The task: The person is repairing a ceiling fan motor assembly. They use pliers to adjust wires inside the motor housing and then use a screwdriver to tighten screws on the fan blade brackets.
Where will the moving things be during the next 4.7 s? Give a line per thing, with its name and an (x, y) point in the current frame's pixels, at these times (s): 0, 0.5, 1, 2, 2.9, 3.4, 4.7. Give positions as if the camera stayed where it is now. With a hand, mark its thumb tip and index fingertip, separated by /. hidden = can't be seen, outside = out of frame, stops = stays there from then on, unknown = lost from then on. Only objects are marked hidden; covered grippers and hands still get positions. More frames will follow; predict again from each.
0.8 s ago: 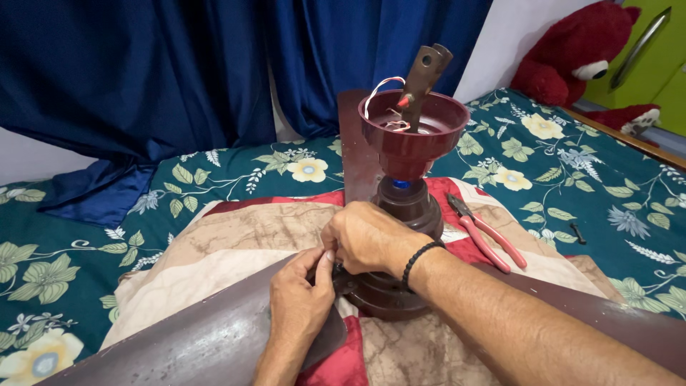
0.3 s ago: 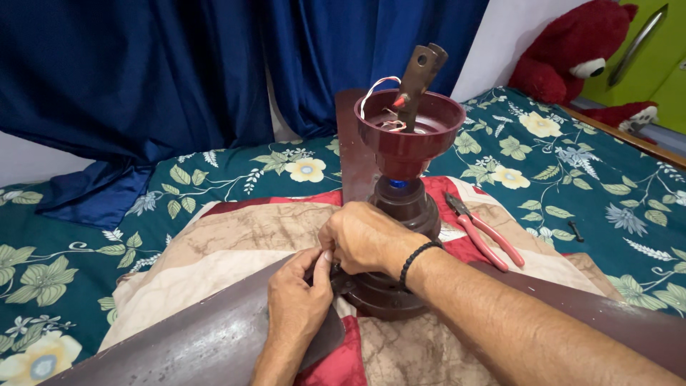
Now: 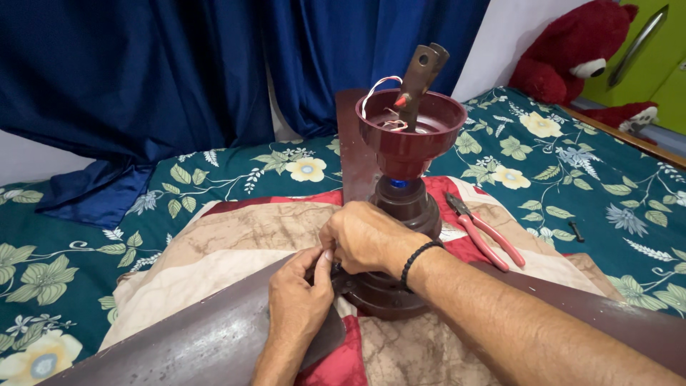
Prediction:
left hand: (327, 253)/(325, 246) (327, 253)/(326, 247) (328, 253)/(326, 246) (327, 254)/(326, 247) (327, 254)/(326, 248) (327, 253)/(326, 247) (283, 238)/(274, 227)

